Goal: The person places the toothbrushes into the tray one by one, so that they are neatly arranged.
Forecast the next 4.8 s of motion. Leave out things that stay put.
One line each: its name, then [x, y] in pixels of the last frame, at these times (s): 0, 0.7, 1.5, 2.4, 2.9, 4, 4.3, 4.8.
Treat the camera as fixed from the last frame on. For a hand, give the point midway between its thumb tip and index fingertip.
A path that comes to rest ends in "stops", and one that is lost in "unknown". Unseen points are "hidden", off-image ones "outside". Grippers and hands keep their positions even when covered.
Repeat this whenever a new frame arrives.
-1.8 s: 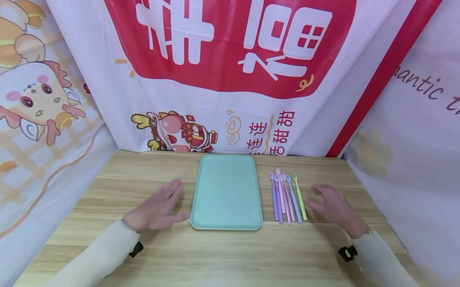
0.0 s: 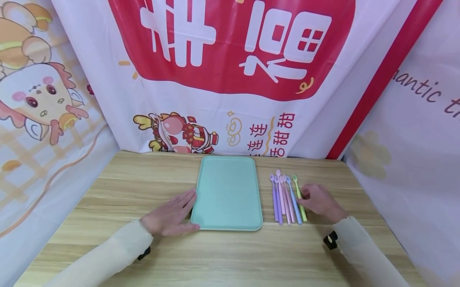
yellow-green toothbrush: [300, 199] [300, 199] [301, 197] [303, 198] [302, 194] [287, 189] [281, 188] [267, 190]
right hand: [294, 198] [294, 197] [296, 199] [297, 199] [298, 196] [282, 189] [276, 189] [262, 191]

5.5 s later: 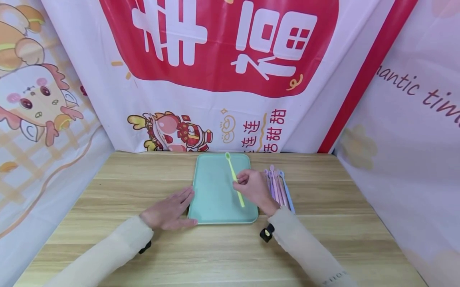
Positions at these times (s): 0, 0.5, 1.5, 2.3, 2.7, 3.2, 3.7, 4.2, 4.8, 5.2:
yellow-green toothbrush: [236, 180] [221, 180] [204, 185] [201, 188] stops
right hand: [232, 181] [217, 180] [200, 183] [196, 187] [196, 188] [197, 189] [197, 189] [205, 183] [232, 182] [260, 178]

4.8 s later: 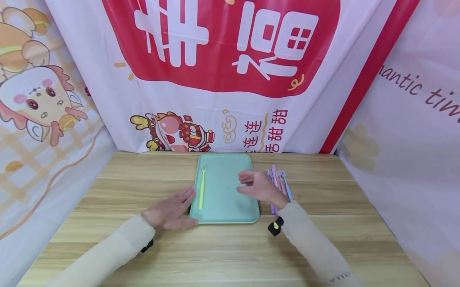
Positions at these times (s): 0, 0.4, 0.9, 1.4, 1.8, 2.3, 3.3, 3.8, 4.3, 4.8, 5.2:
light blue toothbrush: [288, 189] [288, 189] [288, 189] [288, 189] [288, 189] [287, 191] [287, 192] [288, 192] [287, 190] [279, 187] [273, 187]
right hand: [234, 182] [262, 178] [284, 180] [287, 188] [286, 191] [284, 191] [283, 190] [285, 189] [286, 185] [280, 182] [272, 182]

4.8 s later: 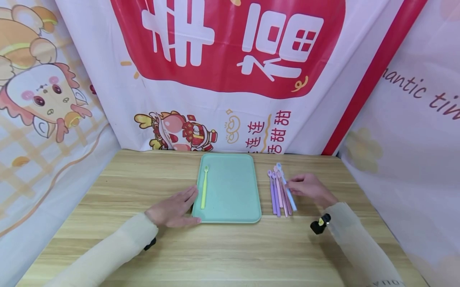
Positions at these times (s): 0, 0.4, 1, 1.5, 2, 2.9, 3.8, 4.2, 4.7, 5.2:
light blue toothbrush: [287, 187] [279, 186] [263, 185] [247, 184] [231, 185] [214, 185] stops
right hand: [282, 183] [274, 182] [259, 183] [243, 182] [226, 183] [211, 182] stops

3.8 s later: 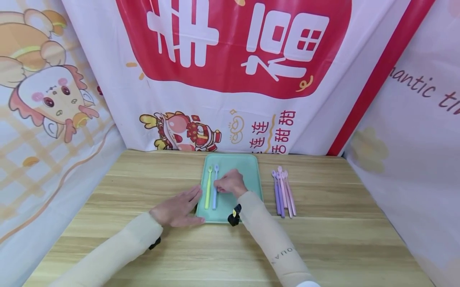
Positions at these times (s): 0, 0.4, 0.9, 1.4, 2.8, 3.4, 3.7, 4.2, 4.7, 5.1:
right hand: [213, 186] [214, 185] [214, 184] [215, 184] [240, 180] [271, 179] [283, 180] [292, 187] [291, 192] [289, 194]

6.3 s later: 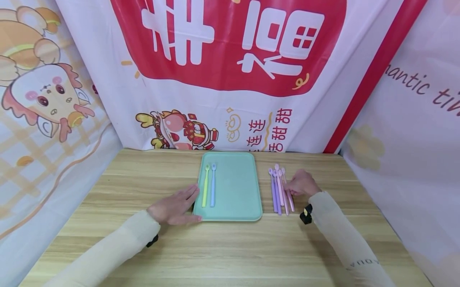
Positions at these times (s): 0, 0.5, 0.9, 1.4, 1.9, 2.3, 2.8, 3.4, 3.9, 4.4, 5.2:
pink toothbrush: [288, 190] [289, 189] [290, 189] [288, 189] [280, 189] [272, 190] [260, 190] [245, 187] [231, 185] [224, 183] [222, 184]
right hand: [283, 189] [283, 188] [286, 188] [285, 188] [279, 189] [271, 190] [259, 190] [244, 187] [229, 184] [221, 183] [220, 184]

